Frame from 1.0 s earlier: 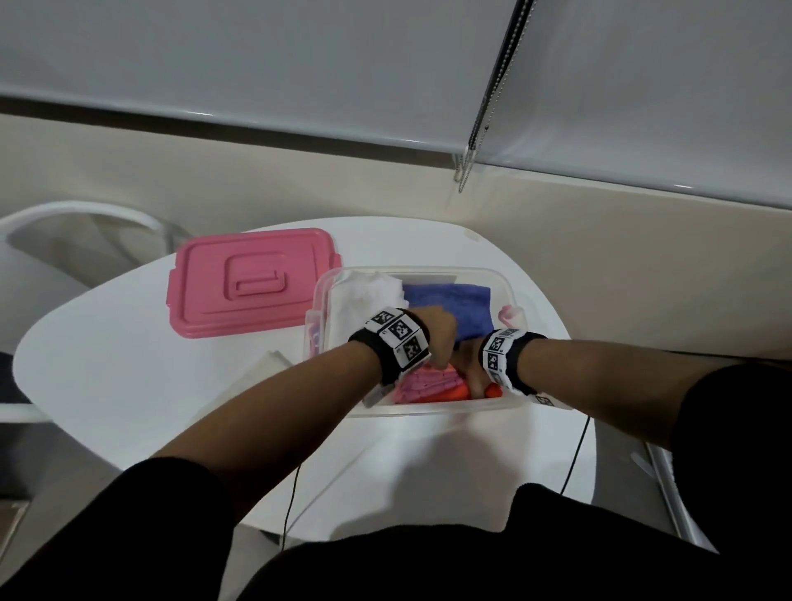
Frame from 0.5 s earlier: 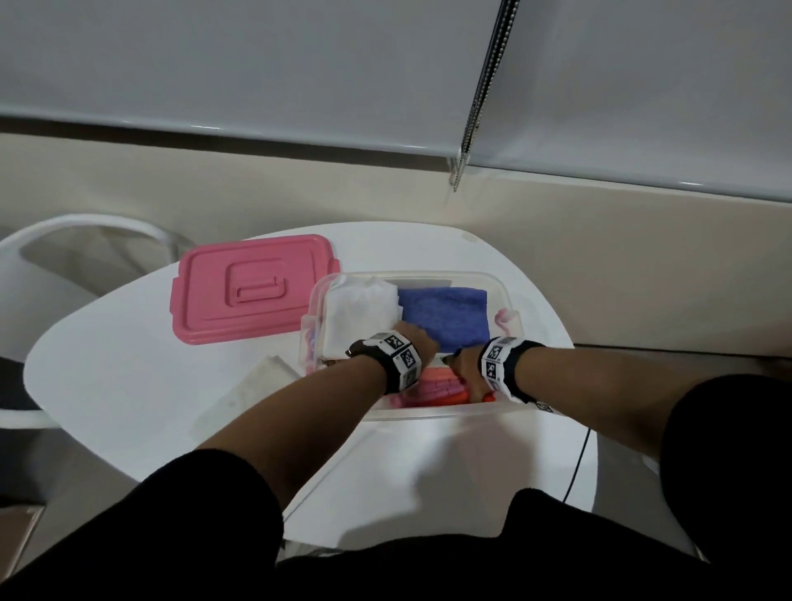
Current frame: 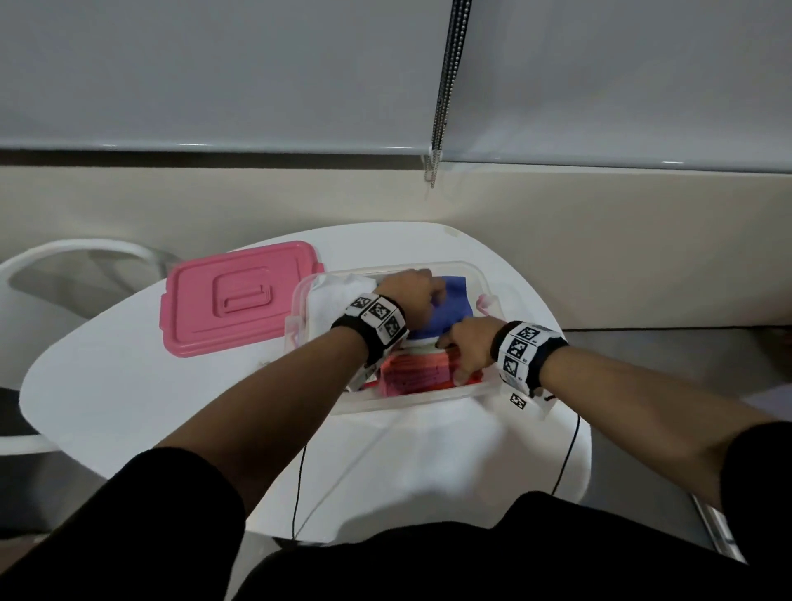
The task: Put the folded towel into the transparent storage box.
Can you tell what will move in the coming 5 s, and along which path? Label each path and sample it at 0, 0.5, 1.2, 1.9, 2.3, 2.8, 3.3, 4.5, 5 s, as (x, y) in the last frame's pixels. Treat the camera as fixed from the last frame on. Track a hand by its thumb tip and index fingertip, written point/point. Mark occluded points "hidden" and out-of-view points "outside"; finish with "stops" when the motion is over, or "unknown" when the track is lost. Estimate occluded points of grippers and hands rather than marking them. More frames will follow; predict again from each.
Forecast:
folded cream towel: hidden hidden (264, 421) (201, 376) (401, 322) (432, 338) (436, 336) (393, 336) (393, 336)
pink storage box lid: (240, 297) (240, 297) (240, 297) (240, 297) (240, 297) (240, 297) (240, 297) (248, 290) (274, 284)
left hand: (432, 300)/(437, 297) (405, 305)/(428, 299) (257, 418)/(221, 398) (184, 375)/(205, 342) (369, 319)/(357, 300) (418, 359)/(382, 363) (431, 367)/(425, 312) (210, 319)/(165, 322) (204, 336)/(196, 327)
right hand: (455, 382)/(446, 354) (445, 336)/(439, 302) (274, 373)/(259, 372) (208, 344)/(233, 346) (429, 282)/(429, 284) (420, 301)/(414, 280) (441, 360)/(438, 303) (243, 341)/(262, 281) (233, 325)/(266, 289)

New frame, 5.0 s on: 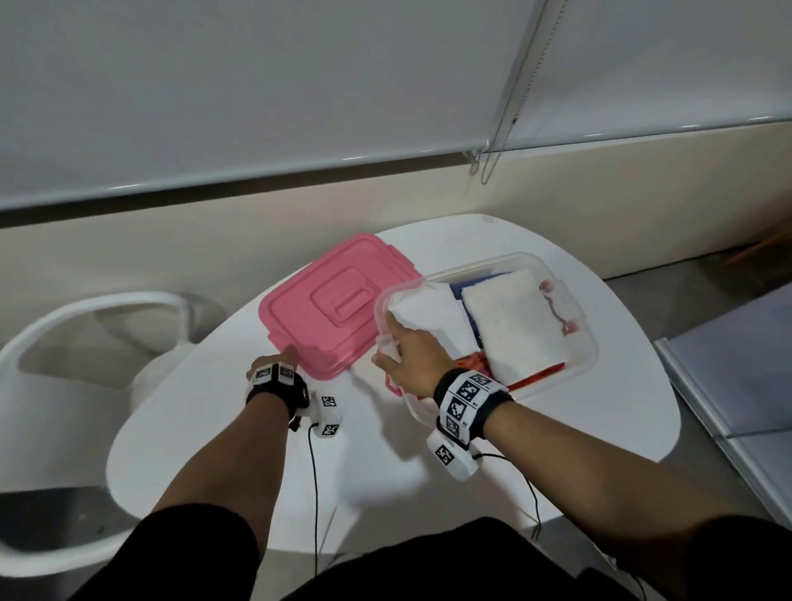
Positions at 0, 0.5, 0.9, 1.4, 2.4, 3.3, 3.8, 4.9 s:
pink storage box lid: (340, 304) (342, 302) (331, 316) (307, 324) (464, 321) (461, 329) (459, 326) (471, 328)
left hand: (304, 372)/(285, 365) (319, 393)/(289, 362) (302, 366)/(270, 381) (266, 355)/(241, 368) (411, 351)/(379, 359) (423, 351)/(399, 381) (411, 345)/(397, 376) (426, 327)/(400, 304)
right hand: (373, 353)/(386, 309) (378, 371)/(388, 322) (379, 368)/(391, 324) (381, 370)/(389, 324) (585, 321)/(584, 316) (571, 308)/(563, 315) (559, 300)/(564, 295) (543, 306)/(548, 269)

